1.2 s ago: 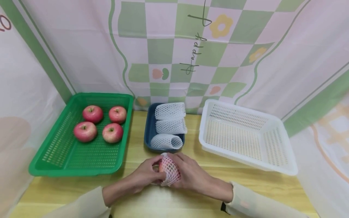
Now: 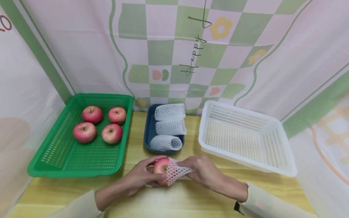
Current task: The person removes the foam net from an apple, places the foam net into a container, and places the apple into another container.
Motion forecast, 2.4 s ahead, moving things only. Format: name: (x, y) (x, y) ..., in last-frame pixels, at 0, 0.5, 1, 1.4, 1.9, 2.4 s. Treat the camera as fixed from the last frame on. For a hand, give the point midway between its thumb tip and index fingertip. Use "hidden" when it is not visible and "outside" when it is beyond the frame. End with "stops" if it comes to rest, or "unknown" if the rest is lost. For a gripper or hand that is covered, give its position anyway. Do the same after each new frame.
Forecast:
red apple: (164, 171) (161, 174) (149, 166) (129, 150) (110, 144) hidden
white foam net sleeve: (177, 171) (184, 162) (180, 134) (169, 124) (164, 123) hidden
left hand: (173, 167) (169, 170) (157, 161) (136, 145) (118, 138) unknown
right hand: (187, 168) (198, 159) (189, 131) (178, 120) (171, 118) unknown

